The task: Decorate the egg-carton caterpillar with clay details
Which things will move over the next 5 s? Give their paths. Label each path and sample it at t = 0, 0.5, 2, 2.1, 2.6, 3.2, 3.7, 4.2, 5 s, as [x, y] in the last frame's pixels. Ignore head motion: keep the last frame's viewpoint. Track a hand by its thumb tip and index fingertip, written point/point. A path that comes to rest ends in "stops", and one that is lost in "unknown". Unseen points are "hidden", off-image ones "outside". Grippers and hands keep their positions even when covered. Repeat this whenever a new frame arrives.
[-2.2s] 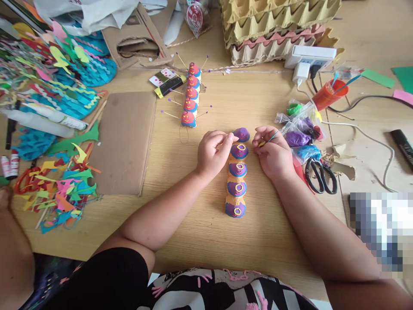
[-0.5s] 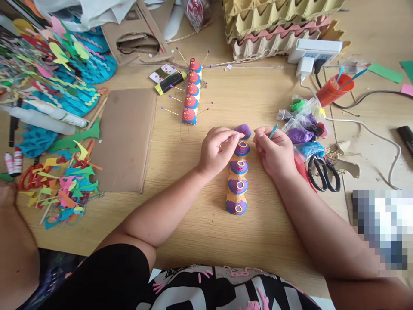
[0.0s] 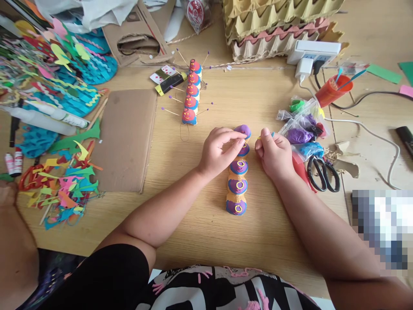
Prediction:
blue clay modelling tool: [272, 134] hidden [262, 141] [263, 141] [265, 140] [264, 139] [264, 140] [264, 140] [289, 134]
left hand: [244, 139]/[246, 138] [251, 146]/[250, 145] [248, 145]/[249, 142] [249, 145]/[249, 144] [249, 145]/[249, 143] [247, 144]/[249, 140] stops
right hand: [263, 127]/[257, 148] [254, 136]/[256, 158] [247, 142]/[246, 149] [247, 143]/[245, 150] [249, 140]/[254, 154] [250, 139]/[249, 147] [250, 139]/[251, 152] [248, 140]/[250, 149] [273, 129]/[269, 131]

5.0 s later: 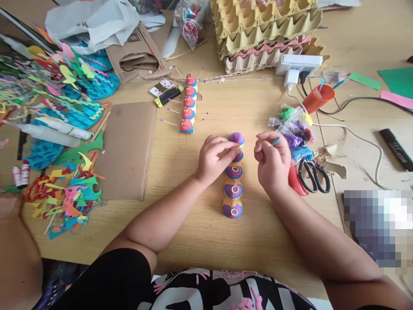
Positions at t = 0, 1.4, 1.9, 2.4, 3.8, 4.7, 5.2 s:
blue clay modelling tool: [276, 141] [248, 151] [258, 144] [264, 145] [257, 149] [263, 151] [259, 147]
left hand: [238, 149]/[238, 147] [239, 149]/[235, 151] [238, 149]/[239, 145] [240, 151]/[241, 145] [238, 147]/[237, 147] [244, 156]/[242, 145] [238, 147]/[237, 147]
right hand: [261, 137]/[258, 139] [220, 158]/[222, 158] [236, 148]/[236, 148] [247, 141]/[248, 154] [237, 151]/[235, 140] [247, 142]/[245, 161] [239, 151]/[238, 140]

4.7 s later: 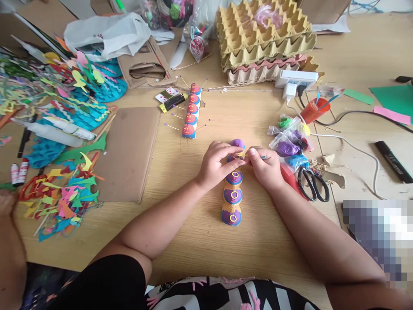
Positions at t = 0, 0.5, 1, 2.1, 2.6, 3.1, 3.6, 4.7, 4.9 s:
left hand: [245, 161]/[243, 151] [238, 152]/[238, 153] [238, 153]/[236, 160] [240, 154]/[239, 154] [239, 153]/[235, 158] [242, 163]/[241, 151] [245, 163]/[241, 150] [238, 154]/[239, 145] [239, 155]/[240, 149]
right hand: [247, 148]/[245, 166] [240, 156]/[239, 145] [240, 154]/[244, 161] [253, 148]/[242, 158] [238, 155]/[238, 157] [245, 147]/[246, 164] [248, 144]/[246, 162] [242, 149]/[242, 152] [242, 149]/[242, 152]

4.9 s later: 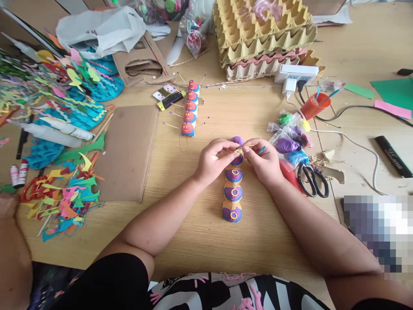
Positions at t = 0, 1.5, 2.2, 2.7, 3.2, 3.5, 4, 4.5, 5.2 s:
left hand: [239, 152]/[239, 146] [235, 146]/[232, 151] [238, 150]/[237, 149] [236, 147]/[234, 149] [235, 146]/[233, 150] [233, 145]/[234, 150] [238, 150]/[234, 148] [238, 152]/[239, 147] [237, 150]/[236, 149]
right hand: [242, 147]/[242, 150] [244, 145]/[244, 159] [239, 149]/[239, 154] [241, 150]/[240, 146] [236, 155]/[237, 148] [238, 150]/[239, 151] [242, 147]/[243, 153] stops

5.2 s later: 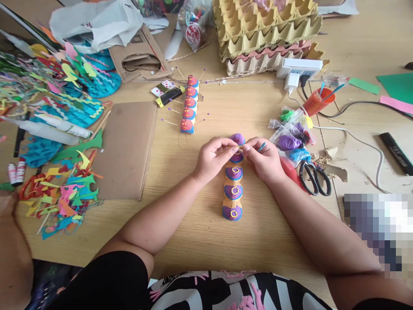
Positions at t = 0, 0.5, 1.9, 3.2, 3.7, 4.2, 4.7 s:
thin yellow clay strip: [240, 147] [240, 147] [236, 141] [232, 142] stops
blue clay modelling tool: [262, 146] [261, 147] [256, 143] [254, 146] [255, 145] stops
left hand: [238, 147]/[236, 146] [237, 146]/[235, 147] [235, 140]/[232, 139] [233, 140]/[227, 136] [234, 143]/[229, 138] [235, 143]/[231, 139] [232, 142]/[229, 138]
right hand: [242, 144]/[244, 152] [242, 144]/[243, 151] [240, 139]/[240, 144] [234, 147]/[237, 148] [235, 146]/[238, 147] [236, 147]/[238, 146] [237, 142]/[241, 145]

